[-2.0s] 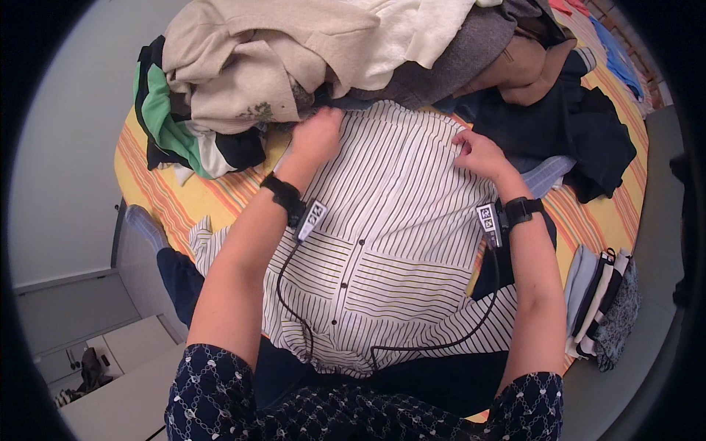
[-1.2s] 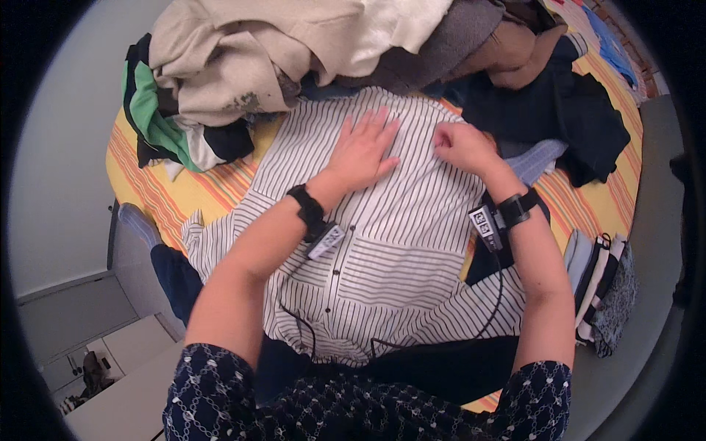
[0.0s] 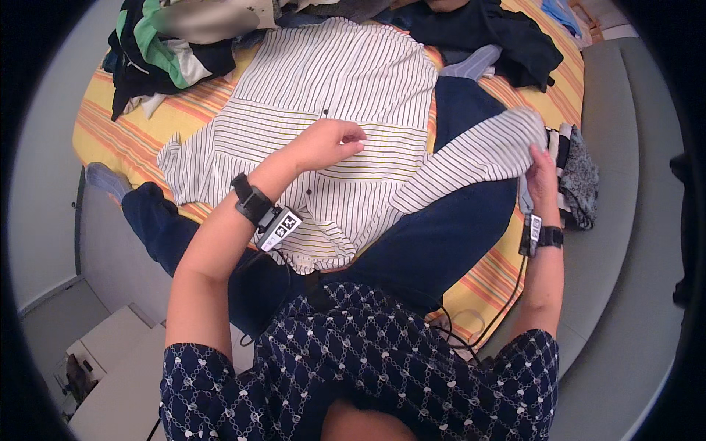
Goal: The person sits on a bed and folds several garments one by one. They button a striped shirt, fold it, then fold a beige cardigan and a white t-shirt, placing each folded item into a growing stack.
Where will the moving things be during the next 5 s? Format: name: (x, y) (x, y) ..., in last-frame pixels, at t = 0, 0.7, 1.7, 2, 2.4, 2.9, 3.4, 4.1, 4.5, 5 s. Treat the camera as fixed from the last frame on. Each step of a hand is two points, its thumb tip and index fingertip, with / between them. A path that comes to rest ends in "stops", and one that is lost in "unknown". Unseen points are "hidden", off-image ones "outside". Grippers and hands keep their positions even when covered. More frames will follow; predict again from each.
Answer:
white striped button-up shirt: (329, 135) (315, 135) (309, 126) (311, 136) (294, 124) (280, 103) (318, 134) (299, 135) (294, 141) (291, 152)
left hand: (361, 150)/(362, 141) (417, 123)/(422, 97) (269, 209)/(263, 193) (242, 257)/(247, 237) (140, 246)/(146, 224) (161, 108)/(173, 92) (315, 71)/(314, 75) (338, 220)/(336, 208) (356, 224)/(366, 208) (172, 179)/(162, 194)
right hand: (531, 146)/(526, 138) (456, 132)/(442, 101) (435, 61)/(430, 63) (418, 86)/(424, 101) (415, 53)/(422, 47) (365, 56)/(364, 52) (370, 61)/(375, 61) (375, 40)/(357, 33) (355, 81)/(344, 60) (292, 73)/(286, 60)

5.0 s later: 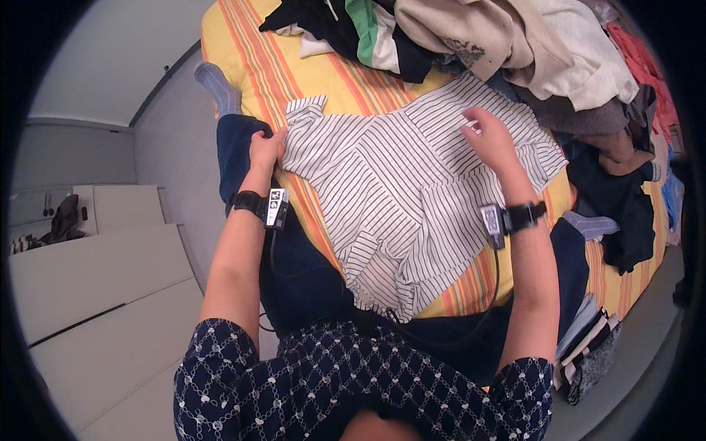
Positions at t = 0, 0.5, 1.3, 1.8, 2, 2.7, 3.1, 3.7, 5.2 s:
white striped button-up shirt: (408, 185) (413, 182) (461, 205) (457, 214) (454, 213) (458, 224) (456, 210) (460, 200) (471, 199)
left hand: (286, 129)/(265, 132) (309, 131)/(310, 139) (430, 283)/(442, 268) (386, 257)/(401, 240) (383, 249)/(401, 228) (396, 282)/(400, 278) (392, 268)/(393, 261) (409, 242)/(406, 233) (419, 229)/(417, 228)
right hand: (467, 131)/(468, 113) (445, 92)/(444, 90) (515, 198)/(518, 179) (470, 238)/(473, 214) (474, 252)/(475, 245) (639, 305)/(639, 273) (543, 101)/(547, 103) (513, 125)/(525, 114) (535, 135)/(542, 130)

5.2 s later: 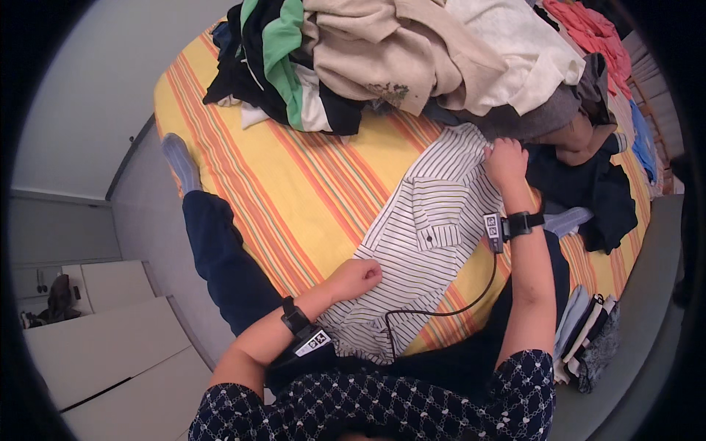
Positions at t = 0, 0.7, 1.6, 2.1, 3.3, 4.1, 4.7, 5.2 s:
white striped button-up shirt: (425, 237) (420, 246) (411, 263) (415, 250) (440, 219) (446, 219) (437, 222) (412, 268)
left hand: (380, 278)/(378, 276) (359, 304)/(344, 299) (347, 283)/(341, 286) (327, 327)/(372, 307) (417, 177)/(418, 198) (381, 243)/(403, 210) (371, 266)/(383, 255) (371, 270)/(384, 251)
right hand: (481, 155)/(488, 147) (480, 152)/(477, 157) (432, 321)/(431, 309) (392, 334)/(373, 324) (467, 236)/(454, 229) (448, 272)/(468, 244) (430, 299)/(431, 291) (456, 281)/(461, 263)

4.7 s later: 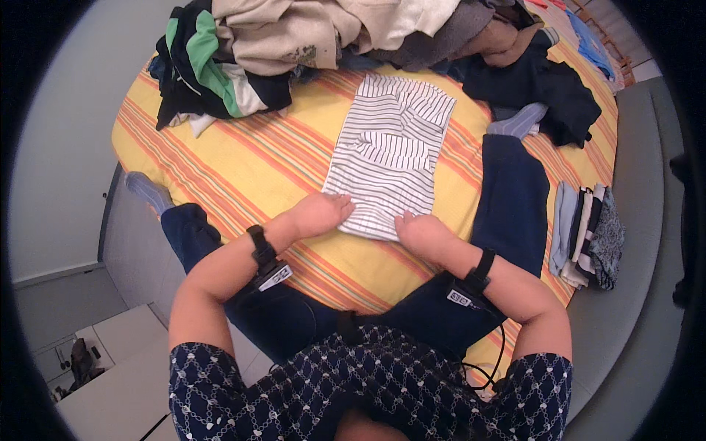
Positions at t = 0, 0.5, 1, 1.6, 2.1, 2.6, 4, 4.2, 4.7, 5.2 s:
white striped button-up shirt: (388, 157) (377, 204) (377, 205) (375, 206) (377, 206) (377, 205) (376, 205) (375, 206) (369, 245) (371, 243)
left hand: (339, 216)/(348, 203) (338, 217)/(346, 197) (356, 207)/(355, 194) (350, 209)/(350, 202) (343, 202)/(348, 185) (349, 203)/(357, 198) (357, 148)/(361, 143) (367, 148)/(370, 140) (328, 251)/(349, 248) (346, 270)/(356, 254)
right hand: (407, 232)/(407, 225) (425, 205)/(424, 186) (419, 225)/(405, 209) (412, 217)/(415, 216) (413, 228)/(420, 220) (412, 222)/(412, 215) (422, 164)/(416, 154) (413, 166)/(407, 152) (417, 268)/(402, 264) (387, 303)/(371, 289)

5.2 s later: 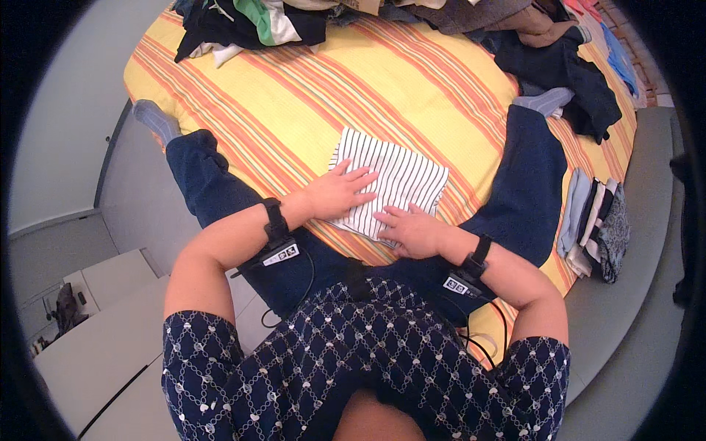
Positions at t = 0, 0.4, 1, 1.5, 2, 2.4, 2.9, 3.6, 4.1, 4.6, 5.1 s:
white striped button-up shirt: (388, 185) (383, 188) (394, 180) (496, 150) (647, 217) (627, 240) (616, 227) (622, 225) (617, 224) (615, 228) (603, 230)
left hand: (359, 210)/(371, 195) (338, 171)/(330, 168) (379, 201)/(385, 179) (442, 195)/(461, 154) (519, 206)/(537, 158) (441, 171)/(454, 140) (439, 187)/(454, 158) (432, 200)/(451, 180) (426, 191)/(439, 177) (433, 191)/(446, 181) (426, 196)/(434, 190)
right hand: (397, 252)/(382, 235) (424, 203)/(424, 194) (421, 182)/(426, 163) (454, 181)/(469, 164) (644, 217)/(654, 205) (632, 238)/(638, 234) (627, 260)/(631, 263) (627, 248)/(626, 246) (619, 250)/(618, 247) (610, 268)/(610, 267) (605, 245)/(602, 247)

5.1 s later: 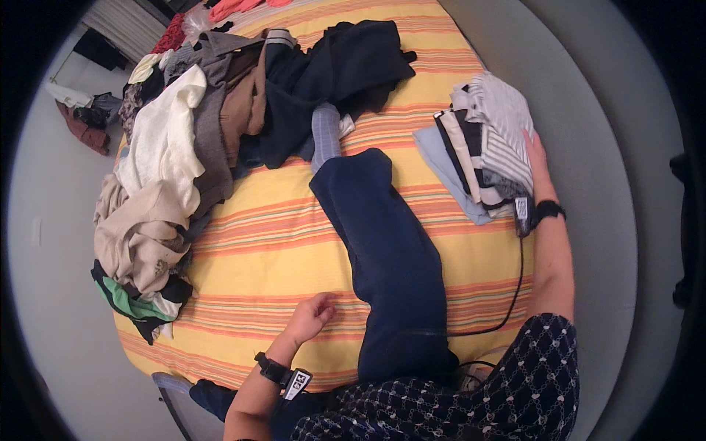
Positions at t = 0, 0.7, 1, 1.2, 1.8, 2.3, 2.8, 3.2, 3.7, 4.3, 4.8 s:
beige embroidered cardigan: (139, 232) (139, 232) (139, 232) (139, 232) (139, 232) (124, 260) (168, 358) (158, 396) (151, 360) (262, 347) (244, 326)
left hand: (331, 309)/(334, 297) (333, 320)/(339, 309) (324, 315)/(327, 305) (325, 320)/(328, 310) (238, 320)/(242, 315) (194, 321)/(189, 313) (142, 310)/(133, 300) unknown
right hand: (522, 129)/(526, 128) (498, 141)/(483, 117) (477, 137)/(494, 107) (479, 132)/(497, 104) (199, 157)/(212, 144) (144, 177)/(140, 173) (41, 258)/(52, 256) outside/(216, 439) outside/(247, 430) (318, 260)/(301, 222) (328, 128)/(338, 121)

